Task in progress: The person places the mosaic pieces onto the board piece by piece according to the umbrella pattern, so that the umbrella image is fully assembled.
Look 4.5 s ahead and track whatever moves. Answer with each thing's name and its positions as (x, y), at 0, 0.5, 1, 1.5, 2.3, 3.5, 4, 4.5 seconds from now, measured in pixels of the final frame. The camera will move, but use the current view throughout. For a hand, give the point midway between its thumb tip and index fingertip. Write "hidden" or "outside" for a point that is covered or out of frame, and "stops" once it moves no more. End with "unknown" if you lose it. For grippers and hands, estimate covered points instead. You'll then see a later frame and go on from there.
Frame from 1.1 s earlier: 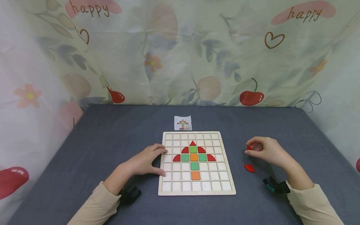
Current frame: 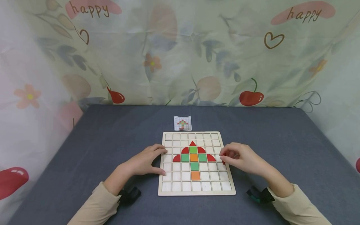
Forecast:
red quarter-circle mosaic piece: (223, 159) (213, 167) (204, 176) (198, 183) (196, 186) stops
right hand: (219, 157) (209, 164) (200, 173) (194, 179) (191, 183) (196, 182) (222, 161) (243, 165)

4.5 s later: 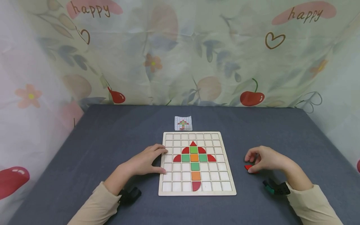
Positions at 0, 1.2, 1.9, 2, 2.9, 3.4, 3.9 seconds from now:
red quarter-circle mosaic piece: (249, 167) (237, 158) (215, 166) (214, 168) (197, 176) (192, 182) (188, 185)
right hand: (244, 165) (233, 158) (213, 166) (211, 167) (194, 177) (191, 182) (186, 185)

